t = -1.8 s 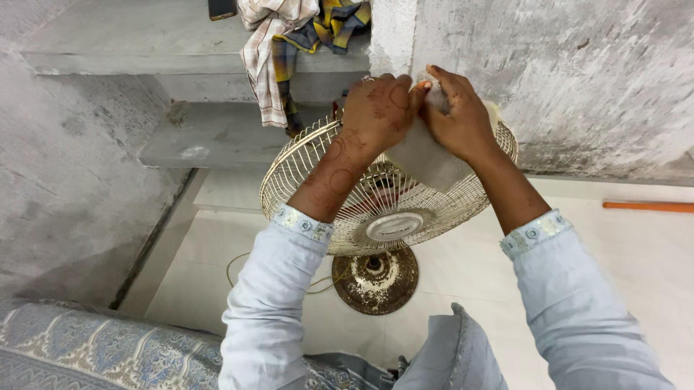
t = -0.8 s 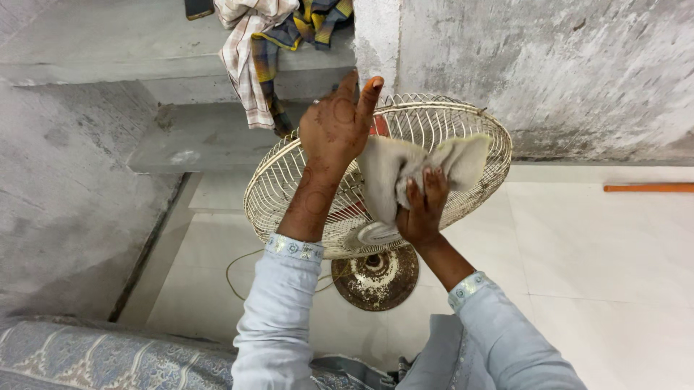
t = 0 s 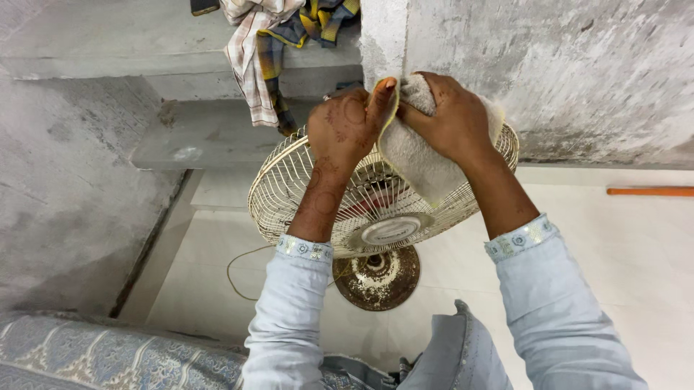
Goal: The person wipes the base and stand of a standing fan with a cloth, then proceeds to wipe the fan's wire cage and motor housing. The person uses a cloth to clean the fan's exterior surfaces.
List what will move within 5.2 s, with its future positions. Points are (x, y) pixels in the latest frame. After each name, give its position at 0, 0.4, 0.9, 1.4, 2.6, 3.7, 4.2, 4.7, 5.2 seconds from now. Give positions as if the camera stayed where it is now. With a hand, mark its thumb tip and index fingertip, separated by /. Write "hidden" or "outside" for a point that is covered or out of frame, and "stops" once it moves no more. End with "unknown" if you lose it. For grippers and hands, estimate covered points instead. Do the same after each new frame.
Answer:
grey cleaning cloth with yellow edge: (428, 146) (440, 135) (428, 208) (521, 139) (438, 209) (521, 173) (401, 215) (416, 125) (409, 133)
standing fan with white wire cage: (383, 182) (386, 181) (390, 181) (382, 177) (384, 183) (382, 183) (379, 188) (372, 189) (369, 190)
left hand: (393, 86)/(369, 120) (395, 84)/(369, 115) (398, 81)/(370, 116) (396, 83)/(369, 119) (401, 87)/(369, 122) (394, 92)/(368, 116) (394, 89)/(371, 123) (383, 95)/(367, 112) (378, 80)/(369, 107)
right hand: (400, 111)/(420, 78) (408, 157)/(432, 128) (407, 220)/(426, 202) (518, 137)/(541, 119) (418, 218)/(436, 205) (500, 177)/(514, 167) (393, 232)/(410, 209) (389, 115)/(406, 81) (393, 145)/(411, 110)

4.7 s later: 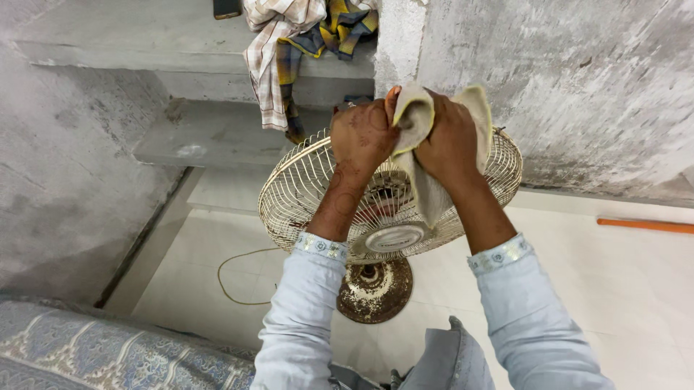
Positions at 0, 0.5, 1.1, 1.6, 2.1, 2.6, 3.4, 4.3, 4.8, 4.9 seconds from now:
grey cleaning cloth with yellow edge: (428, 135) (423, 142) (417, 209) (406, 220) (385, 260) (421, 135) (413, 154) (412, 148) (408, 143) (407, 143)
left hand: (401, 105)/(384, 120) (399, 90)/(387, 115) (403, 99)/(393, 109) (399, 211)/(405, 213) (396, 244)/(407, 233) (348, 99)/(347, 65) (413, 116)/(396, 117) (404, 162)/(401, 138) (403, 157)/(401, 137) (405, 149)/(400, 125)
right hand: (404, 125)/(422, 94) (407, 152)/(426, 121) (403, 231)/(407, 207) (405, 229)/(409, 193) (433, 239)/(419, 225) (503, 95)/(522, 75) (425, 129)/(426, 110) (411, 175)/(428, 149) (414, 146)/(424, 111) (414, 134)/(422, 102)

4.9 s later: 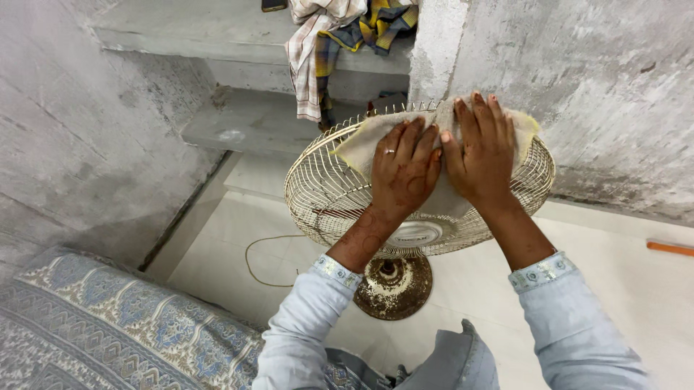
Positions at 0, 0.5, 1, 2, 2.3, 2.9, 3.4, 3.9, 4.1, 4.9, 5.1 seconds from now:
grey cleaning cloth with yellow edge: (439, 143) (439, 150) (439, 152) (457, 129) (467, 128) (481, 118) (483, 124) (489, 124) (479, 125) (487, 145) (473, 124)
standing fan with white wire cage: (418, 182) (424, 176) (432, 181) (445, 162) (454, 157) (483, 147) (498, 147) (508, 153) (501, 156) stops
left hand: (436, 150)/(433, 124) (441, 127)/(429, 97) (434, 122)/(415, 104) (447, 112)/(424, 100) (457, 113)/(430, 99) (468, 106)/(443, 98) (464, 108)/(443, 105) (474, 112)/(452, 108) (473, 134)/(455, 118) (483, 159)/(485, 138) (472, 116)/(468, 94)
right hand: (447, 134)/(460, 102) (452, 114)/(457, 96) (449, 132)/(472, 102) (460, 122)/(470, 90) (469, 119)/(472, 88) (480, 107)/(478, 79) (478, 105)/(471, 79) (484, 104)/(474, 81) (488, 118)/(475, 89) (481, 139)/(486, 106) (464, 104)/(455, 80)

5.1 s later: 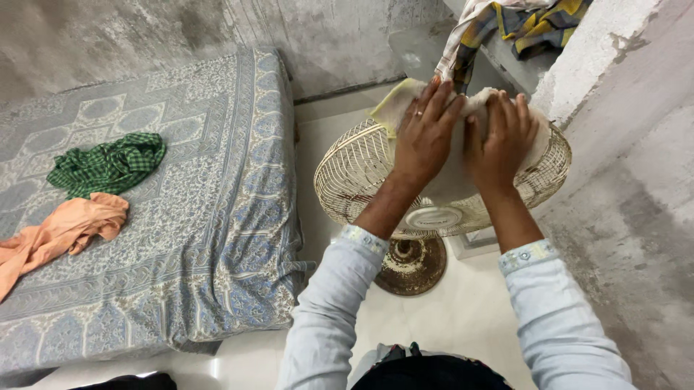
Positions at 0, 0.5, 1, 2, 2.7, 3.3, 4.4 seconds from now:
grey cleaning cloth with yellow edge: (458, 135) (463, 137) (474, 134) (431, 175) (397, 195) (424, 196) (521, 133)
standing fan with white wire cage: (438, 175) (449, 173) (455, 174) (449, 171) stops
left hand: (448, 120)/(458, 98) (457, 111)/(443, 110) (468, 131)/(453, 104) (407, 187)/(412, 179) (391, 200)/(372, 184) (413, 206)/(411, 188) (496, 121)/(508, 102)
right hand: (471, 116)/(492, 94) (471, 114)/(481, 100) (485, 130)/(490, 101) (430, 179)/(438, 149) (415, 211)/(418, 193) (448, 191)/(447, 176) (561, 97)/(572, 70)

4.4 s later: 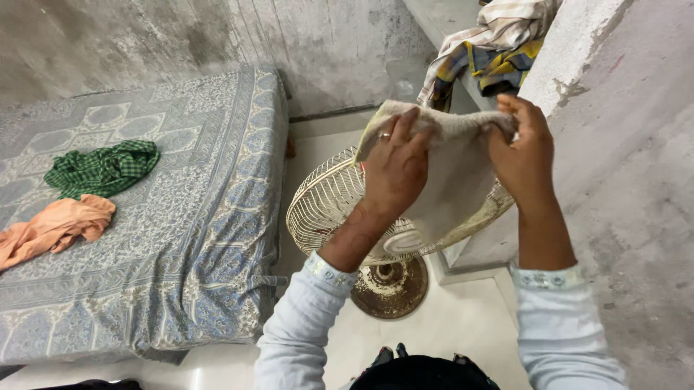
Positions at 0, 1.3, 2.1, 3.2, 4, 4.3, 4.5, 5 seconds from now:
grey cleaning cloth with yellow edge: (450, 163) (436, 149) (432, 168) (441, 151) (445, 178) (436, 151) (430, 153) (432, 163)
left hand: (422, 150)/(431, 132) (436, 162)/(424, 131) (424, 187)/(429, 162) (447, 152)/(440, 120) (425, 221)/(435, 199) (427, 172)/(425, 144) (425, 158)/(416, 123) (417, 202)/(422, 178)
right hand: (488, 131)/(499, 106) (446, 157)/(448, 134) (435, 182)/(450, 155) (458, 145)/(462, 123) (434, 213)/(456, 189) (439, 159)/(453, 129) (428, 135)/(435, 113) (429, 188)/(443, 164)

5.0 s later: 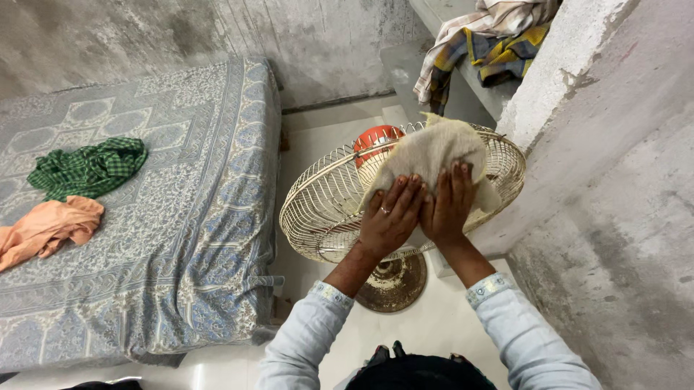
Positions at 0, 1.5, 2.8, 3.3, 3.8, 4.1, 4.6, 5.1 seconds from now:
grey cleaning cloth with yellow edge: (432, 168) (388, 200) (329, 196) (324, 205) (343, 234) (356, 223) (401, 198) (437, 181)
left hand: (416, 208)/(421, 184) (354, 232)/(356, 216) (304, 198)/(301, 183) (308, 221)/(291, 202) (333, 243)/(314, 233) (351, 226)/(333, 210) (388, 190)/(386, 180) (425, 111)/(431, 92)
right hand: (429, 193)/(443, 168) (397, 211)/(398, 195) (308, 199)/(309, 171) (317, 228)/(310, 206) (358, 253)/(359, 238) (368, 234)/(378, 211) (420, 187)/(423, 189) (450, 123)/(459, 100)

